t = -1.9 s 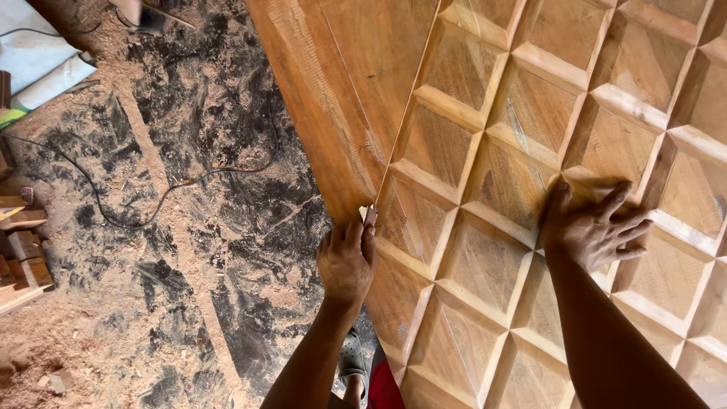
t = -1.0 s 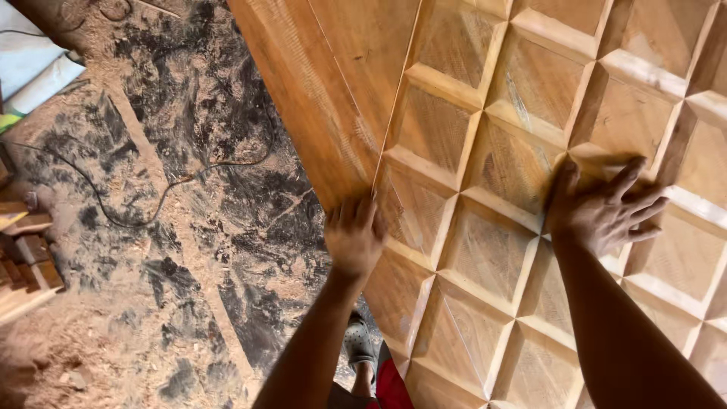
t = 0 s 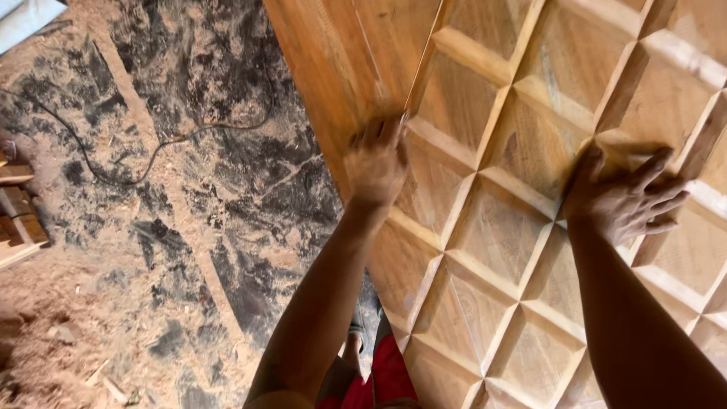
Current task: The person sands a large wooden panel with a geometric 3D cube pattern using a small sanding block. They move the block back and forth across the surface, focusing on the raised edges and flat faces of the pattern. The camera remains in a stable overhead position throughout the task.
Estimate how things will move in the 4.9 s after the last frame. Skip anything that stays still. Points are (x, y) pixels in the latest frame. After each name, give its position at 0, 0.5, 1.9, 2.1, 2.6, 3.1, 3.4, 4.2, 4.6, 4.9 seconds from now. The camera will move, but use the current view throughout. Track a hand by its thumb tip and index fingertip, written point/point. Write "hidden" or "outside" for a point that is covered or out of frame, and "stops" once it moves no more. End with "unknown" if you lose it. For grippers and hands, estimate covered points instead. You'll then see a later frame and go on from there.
small reddish-brown sanding block: (403, 119) hidden (371, 218) (404, 114) (414, 94) (421, 69) (414, 85) (396, 127) (390, 164) (418, 88)
left hand: (396, 143)/(396, 139) (378, 190)/(381, 175) (373, 215)/(374, 203) (397, 126)/(400, 116) (409, 108)/(408, 102) (413, 74)/(417, 64) (423, 48)/(419, 53) (397, 124)/(400, 114) (391, 167)/(391, 154) (409, 113)/(412, 97)

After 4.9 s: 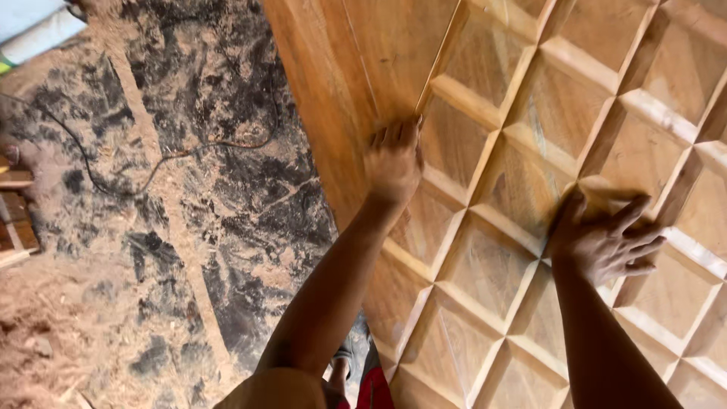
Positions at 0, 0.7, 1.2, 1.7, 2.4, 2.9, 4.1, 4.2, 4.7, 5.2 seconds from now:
small reddish-brown sanding block: (419, 124) (373, 219) (375, 206) (399, 164) hidden hidden hidden hidden hidden (450, 27)
left hand: (409, 145)/(413, 131) (371, 226)/(374, 210) (372, 212)/(372, 206) (393, 175)/(397, 157) (388, 191)/(390, 180) (390, 195)/(394, 187) (425, 138)/(430, 120) (438, 102)/(439, 98) (438, 85)/(442, 56) (449, 34)/(445, 34)
right hand: (574, 192)/(651, 197) (576, 187)/(654, 192) (577, 192)/(653, 203) (574, 186)/(655, 197) (570, 197)/(649, 202) (561, 207)/(634, 208) (604, 126)/(695, 129) (616, 108)/(709, 112) (649, 92)/outside (669, 102)/outside

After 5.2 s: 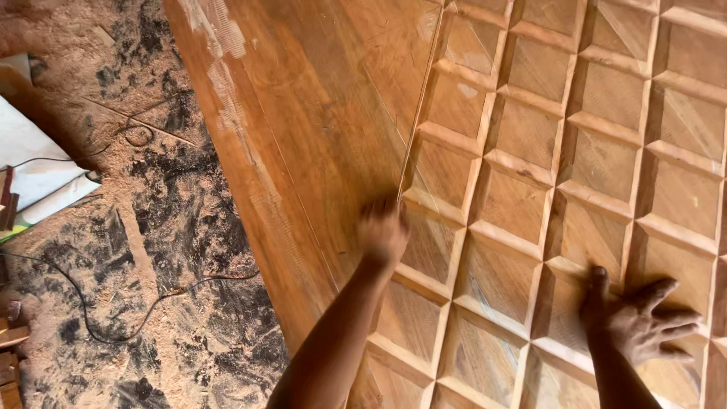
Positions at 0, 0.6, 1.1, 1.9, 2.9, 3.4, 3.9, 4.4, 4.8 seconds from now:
small reddish-brown sanding block: (400, 201) (411, 179) (414, 163) (418, 137) (413, 192) (411, 213) (412, 214) (401, 233) (405, 231)
left hand: (400, 207)/(396, 206) (407, 189)/(408, 183) (408, 171)/(406, 179) (416, 138)/(416, 135) (410, 203)/(412, 200) (418, 245)/(406, 222) (413, 254)/(406, 219) (408, 270)/(398, 242) (418, 268)/(401, 235)
right hand: (602, 263)/(688, 281) (603, 265)/(692, 281) (602, 268)/(687, 280) (600, 273)/(682, 289) (605, 280)/(687, 294) (603, 277)/(688, 295) (607, 276)/(693, 293) (596, 274)/(680, 288) (603, 273)/(683, 289)

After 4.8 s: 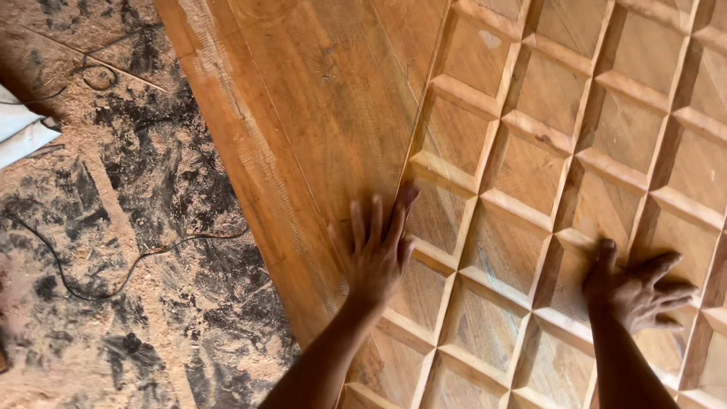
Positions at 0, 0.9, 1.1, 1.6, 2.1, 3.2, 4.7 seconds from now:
small reddish-brown sanding block: (407, 197) (419, 164) (400, 214) (374, 277) (387, 244) (404, 200) (432, 83)
left hand: (419, 236)/(402, 201) (432, 214)/(412, 169) (405, 278)/(384, 226) (390, 342)/(369, 287) (401, 295)/(378, 250) (426, 252)/(398, 198) (452, 139)/(425, 87)
right hand: (607, 241)/(684, 257) (606, 248)/(686, 266) (606, 244)/(687, 266) (603, 245)/(683, 267) (601, 246)/(682, 266) (605, 242)/(684, 263) (594, 245)/(669, 261)

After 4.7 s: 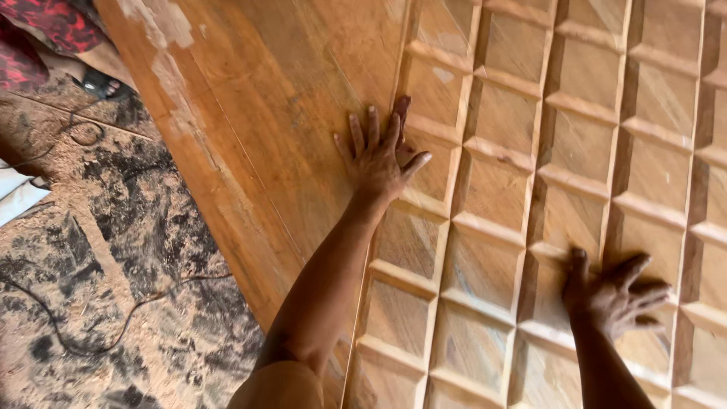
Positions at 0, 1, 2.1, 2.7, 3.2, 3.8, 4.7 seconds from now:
small reddish-brown sanding block: (401, 110) (381, 164) (423, 171) (416, 152) (416, 134) (427, 158) (422, 135)
left hand: (427, 160)/(395, 114) (415, 209)/(379, 161) (424, 184)/(401, 188) (420, 160)/(386, 128) (421, 134)/(391, 109) (425, 148)/(407, 113) (421, 140)/(407, 109)
right hand: (579, 248)/(655, 256) (573, 246)/(651, 251) (565, 237)/(644, 246) (663, 269)/outside (659, 263)/outside (662, 259)/outside (658, 258)/(718, 273)

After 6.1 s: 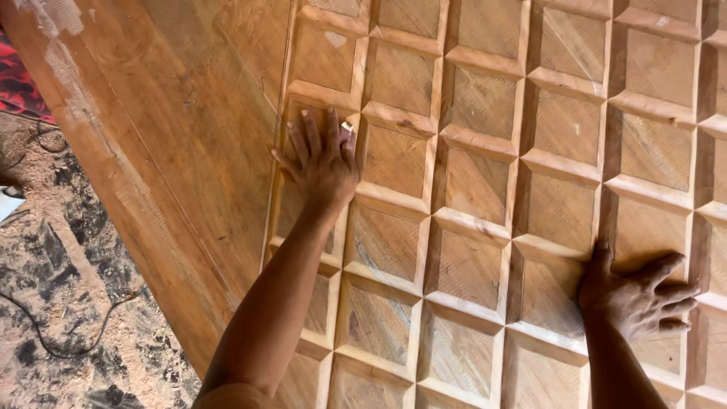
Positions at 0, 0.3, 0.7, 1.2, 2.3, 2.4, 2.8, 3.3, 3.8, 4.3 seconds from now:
small reddish-brown sanding block: (346, 133) (357, 116) (356, 121) (351, 133) (353, 171) (355, 137) (352, 144) (361, 119) (361, 107) (350, 170)
left hand: (347, 130)/(331, 101) (359, 125)/(345, 94) (359, 124)/(340, 93) (356, 131)/(339, 100) (351, 163)/(343, 130) (357, 138)/(348, 107) (355, 147)/(342, 118) (354, 138)/(347, 106) (359, 127)/(343, 96) (348, 185)/(334, 153)
right hand: (602, 240)/(690, 256) (604, 241)/(691, 261) (603, 245)/(690, 265) (599, 242)/(686, 261) (597, 245)/(681, 265) (597, 246)/(680, 267) (597, 249)/(683, 271) (594, 256)/(680, 277) (600, 256)/(685, 277) (602, 250)/(689, 271)

